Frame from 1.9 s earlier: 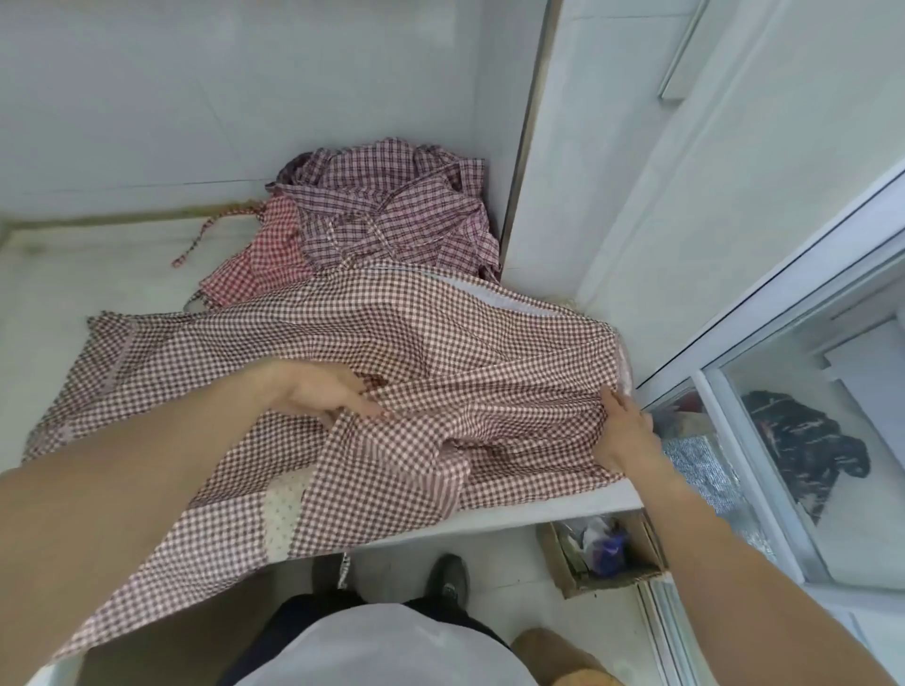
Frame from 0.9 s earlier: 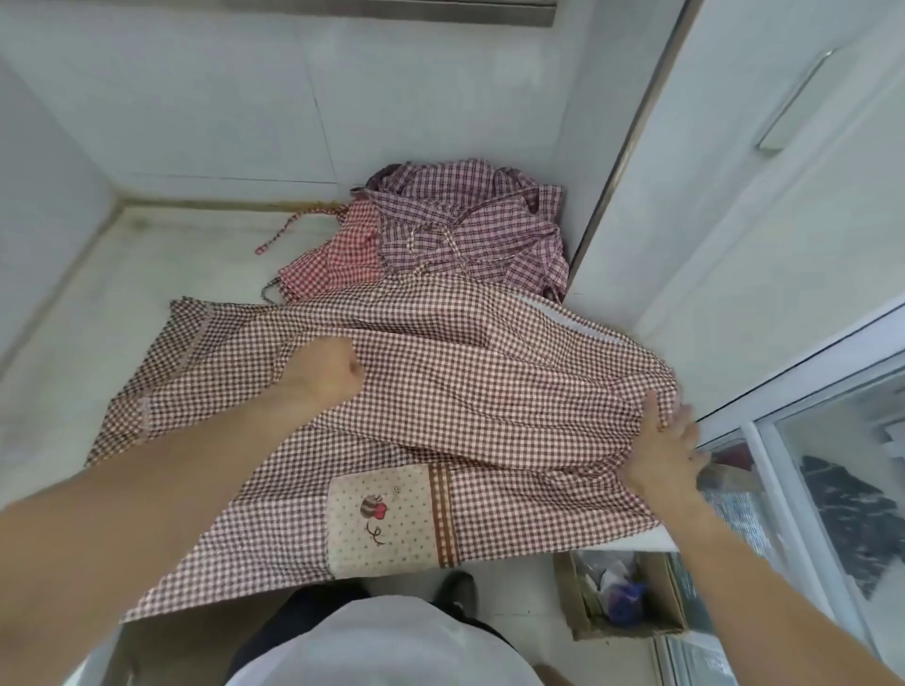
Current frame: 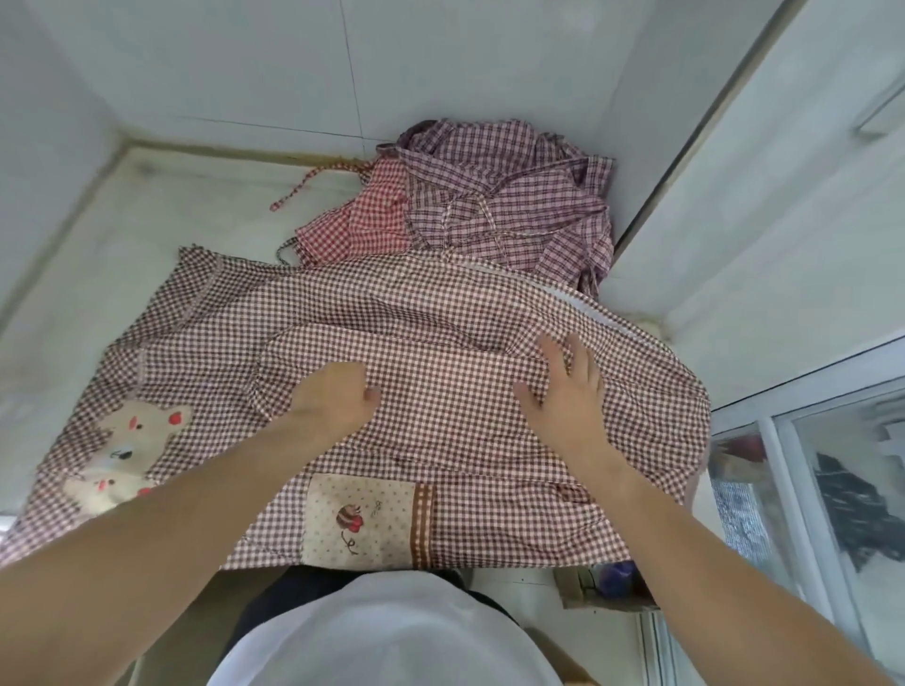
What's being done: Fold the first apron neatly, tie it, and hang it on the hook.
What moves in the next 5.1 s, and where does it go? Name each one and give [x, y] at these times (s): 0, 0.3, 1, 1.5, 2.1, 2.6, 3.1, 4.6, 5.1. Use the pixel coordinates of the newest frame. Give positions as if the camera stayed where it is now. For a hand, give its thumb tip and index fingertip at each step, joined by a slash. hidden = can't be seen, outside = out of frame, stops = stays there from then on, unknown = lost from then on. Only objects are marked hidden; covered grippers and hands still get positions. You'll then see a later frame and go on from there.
brown checked apron with bear patch: [389, 417] [402, 408] [405, 401] [412, 399] [411, 399] [410, 400] [411, 399] [374, 413] [352, 413]
left hand: [380, 386]/[357, 385] [405, 439]/[398, 363] [401, 444]/[397, 366] [401, 446]/[396, 365] [402, 445]/[398, 366] [403, 446]/[398, 366] [404, 441]/[398, 361] [384, 484]/[378, 432] [376, 537]/[391, 472]
right hand: [515, 382]/[545, 339] [539, 333]/[562, 312] [557, 339]/[569, 321] [583, 290]/[580, 286] [558, 289]/[584, 295] [554, 270]/[566, 282] [494, 440]/[495, 396] [481, 545]/[492, 529] [475, 494]/[465, 485]

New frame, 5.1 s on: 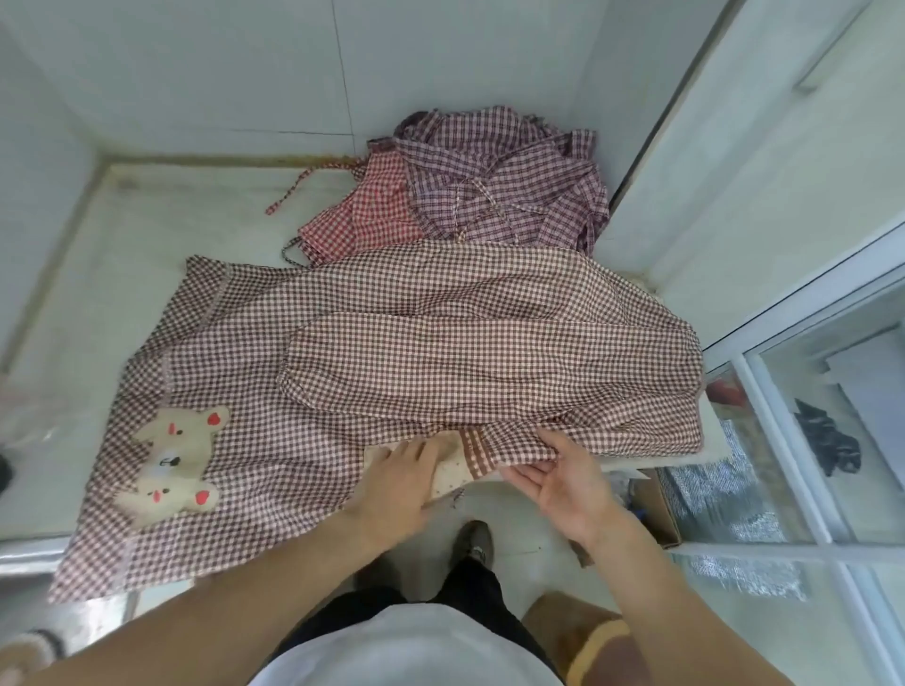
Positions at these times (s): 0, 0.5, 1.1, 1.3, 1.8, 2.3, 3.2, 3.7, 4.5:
brown checked apron with bear patch: [403, 382] [403, 348] [417, 308] [425, 300] [417, 312] [418, 323] [431, 319] [442, 321] [443, 384]
left hand: [442, 492]/[444, 432] [245, 376]/[251, 369] [225, 263]/[216, 270] [258, 265]/[245, 256] [385, 262]/[380, 237] [387, 268]/[387, 251] [369, 267]/[353, 269] [307, 272]/[304, 269] [241, 344]/[233, 347]
right hand: [531, 433]/[518, 429] [570, 370]/[566, 373] [589, 242]/[579, 253] [579, 239]/[563, 242] [507, 264]/[516, 240] [500, 279]/[510, 272] [527, 262]/[539, 280] [554, 250]/[572, 262] [541, 304]/[562, 305]

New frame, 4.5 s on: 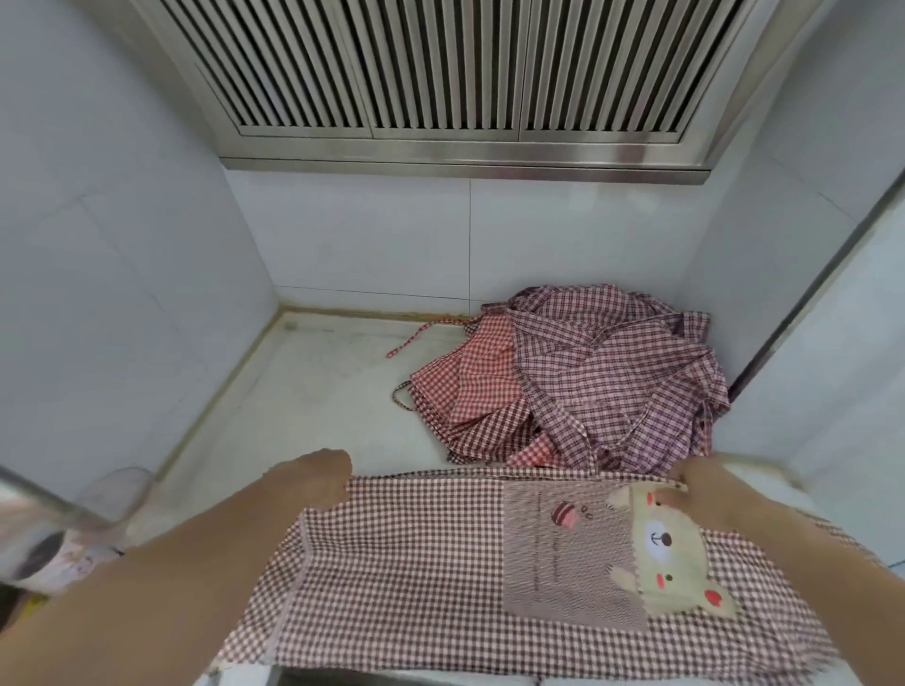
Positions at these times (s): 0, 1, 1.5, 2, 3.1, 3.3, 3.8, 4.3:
brown checked apron with bear patch: [530, 569] [516, 560] [520, 562] [518, 559] [543, 579] [521, 580] [500, 567] [484, 571]
left hand: [341, 486]/[333, 486] [436, 566]/[398, 500] [510, 576]/[494, 504] [474, 509]/[508, 457] [426, 501]/[414, 503] [402, 483]/[388, 488] [541, 598]/[511, 520] [535, 626]/[510, 528]
right hand: [649, 490]/[676, 495] [628, 484]/[646, 494] [613, 489]/[632, 510] [619, 499]/[611, 489] [588, 498]/[614, 516] [569, 504]/[606, 520] [565, 511]/[593, 510] [824, 603]/[811, 597]

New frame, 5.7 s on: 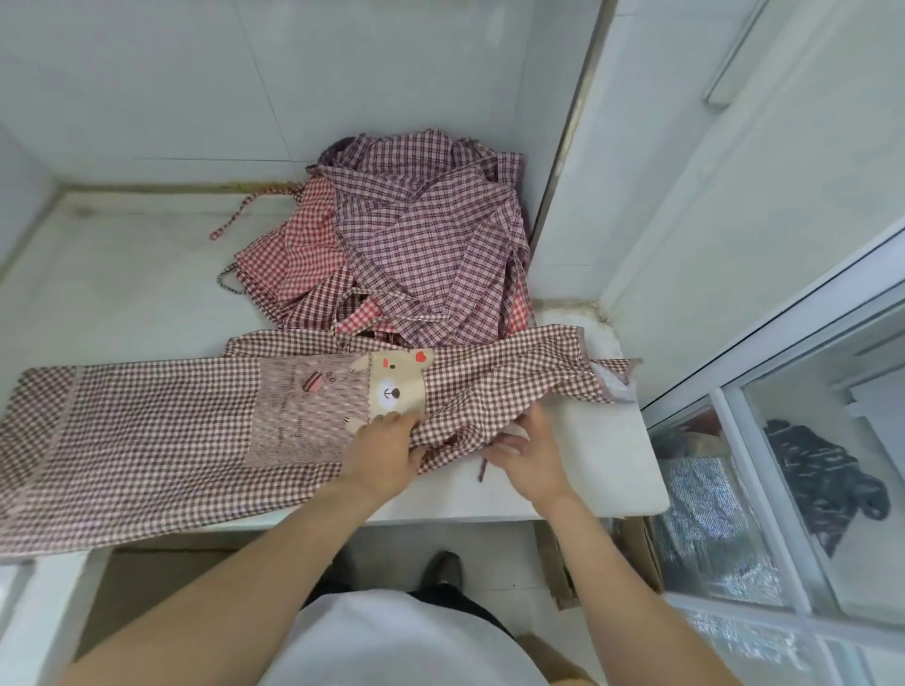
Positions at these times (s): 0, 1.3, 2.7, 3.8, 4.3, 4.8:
brown checked apron with bear patch: [318, 424] [285, 418] [285, 453] [292, 450] stops
left hand: [426, 442]/[421, 410] [371, 378]/[366, 362] [409, 387]/[403, 367] [302, 428]/[309, 418] [210, 388]/[182, 400] [333, 433]/[298, 381]
right hand: [483, 449]/[503, 397] [432, 421]/[448, 414] [537, 309]/[574, 280] [433, 550]/[426, 473] [538, 405]/[548, 394] [476, 354]/[493, 352]

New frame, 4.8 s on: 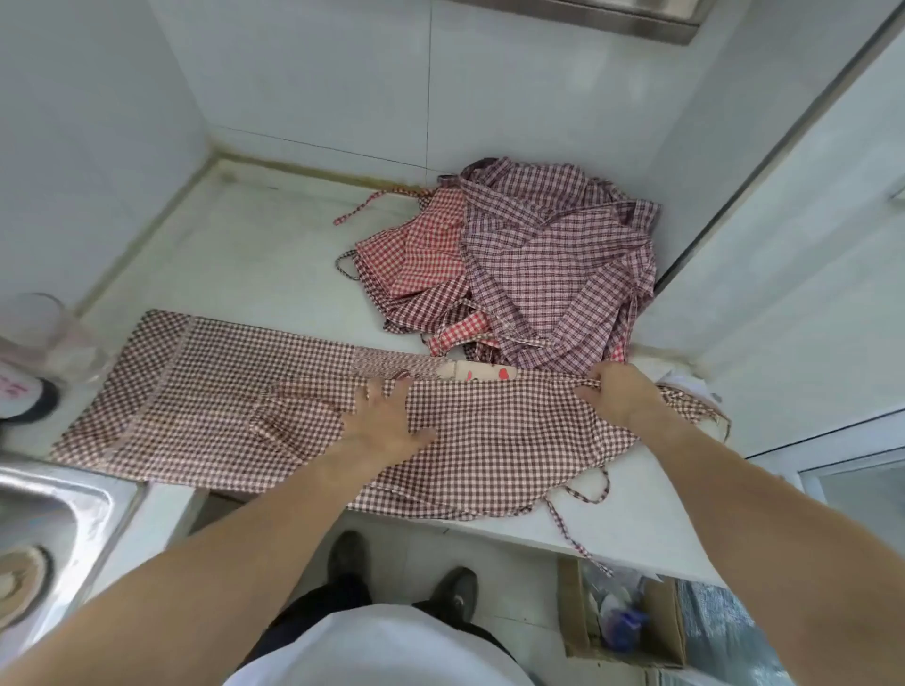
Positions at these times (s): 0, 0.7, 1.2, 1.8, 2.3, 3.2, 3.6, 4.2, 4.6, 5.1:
brown checked apron with bear patch: [389, 431] [396, 423] [404, 424] [414, 420] [472, 443] [523, 441] [527, 442] [515, 436] [525, 439] [530, 446]
left hand: [434, 432]/[406, 375] [386, 466]/[363, 386] [388, 470]/[361, 389] [490, 414]/[487, 386] [632, 401]/[615, 341] [648, 404]/[633, 404] [650, 403]/[635, 403] [635, 400]/[629, 385] [642, 392]/[635, 379] [639, 411]/[633, 408]
right hand: [577, 387]/[592, 388] [712, 448]/[696, 440] [733, 418]/[731, 429] [676, 411]/[667, 403] [697, 405]/[696, 381] [696, 414]/[686, 386] [701, 405]/[701, 382] [705, 403]/[707, 381] [700, 397]/[676, 388] [677, 426]/[725, 390]

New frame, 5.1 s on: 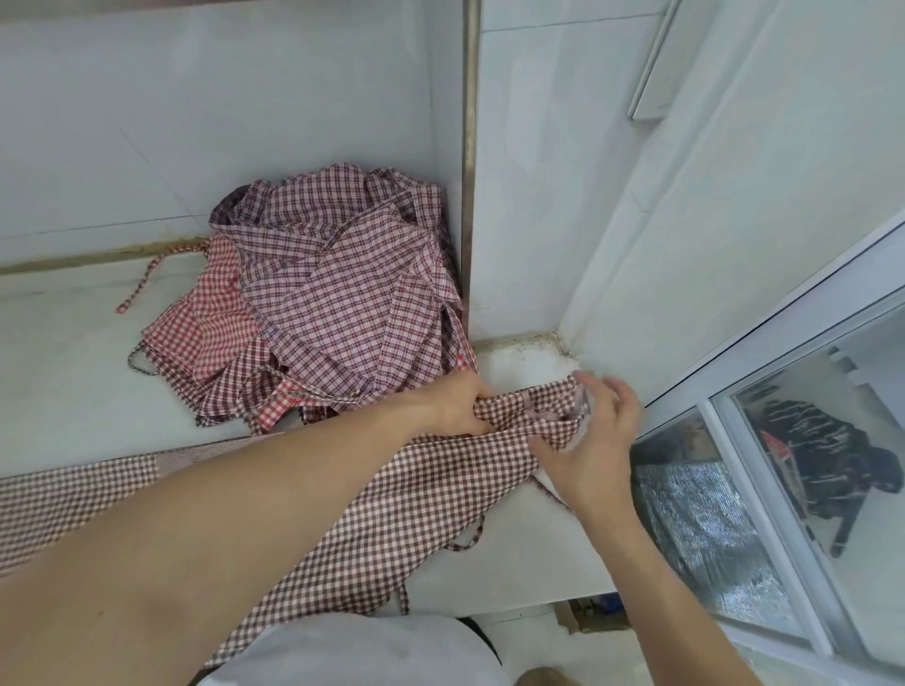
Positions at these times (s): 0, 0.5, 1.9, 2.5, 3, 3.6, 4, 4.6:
brown checked apron with bear patch: [371, 526] [373, 526] [264, 528] [232, 530] [225, 526] [229, 533] [237, 530] [226, 505]
left hand: [494, 429]/[490, 424] [504, 431]/[495, 426] [314, 494]/[278, 450] [278, 539]/[258, 490] [204, 542]/[181, 498] [358, 579]/[355, 507] [388, 634]/[359, 507] [350, 514]/[345, 493]
right hand: [530, 438]/[568, 380] [526, 462]/[542, 454] [488, 394]/[506, 389] [373, 508]/[392, 454] [373, 534]/[403, 464] [385, 542]/[411, 464] [501, 501]/[561, 450] [415, 524]/[442, 515]

